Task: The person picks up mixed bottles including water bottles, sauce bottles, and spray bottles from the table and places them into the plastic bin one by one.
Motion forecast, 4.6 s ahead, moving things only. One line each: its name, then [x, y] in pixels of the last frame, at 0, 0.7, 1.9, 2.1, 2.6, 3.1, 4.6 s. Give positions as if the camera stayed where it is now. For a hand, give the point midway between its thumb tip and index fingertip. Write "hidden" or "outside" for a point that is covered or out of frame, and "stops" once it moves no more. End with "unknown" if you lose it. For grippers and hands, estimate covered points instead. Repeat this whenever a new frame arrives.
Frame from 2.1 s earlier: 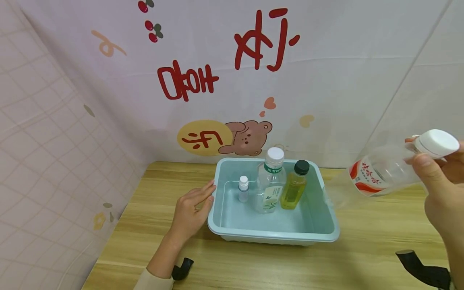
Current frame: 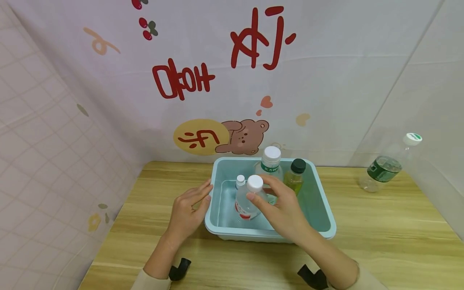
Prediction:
right hand: [250, 189] [244, 187] [253, 182] [257, 181] [287, 179] [315, 172] [376, 146]

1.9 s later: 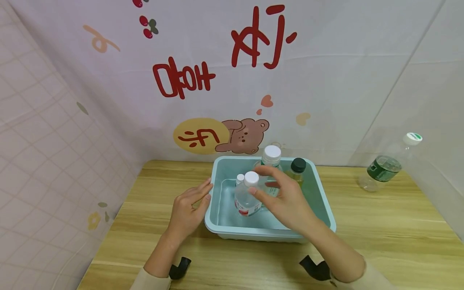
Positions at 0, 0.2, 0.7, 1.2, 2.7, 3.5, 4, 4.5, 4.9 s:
right hand: [253, 181] [257, 180] [287, 178] [316, 172] [376, 146] [409, 134] [409, 139] [414, 144] [411, 146]

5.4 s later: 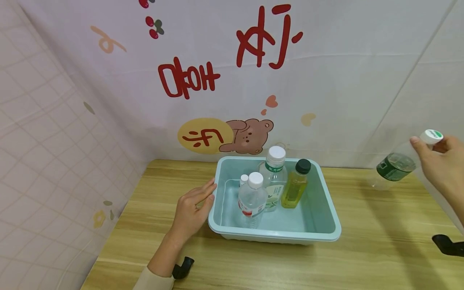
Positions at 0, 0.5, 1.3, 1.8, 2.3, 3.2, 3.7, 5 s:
clear water bottle with dark green label: [401, 161] [402, 160] [410, 161] [406, 159] [388, 162] [350, 170] [325, 183] [300, 205]
right hand: [426, 142] [429, 136] [446, 126] [446, 123] unknown

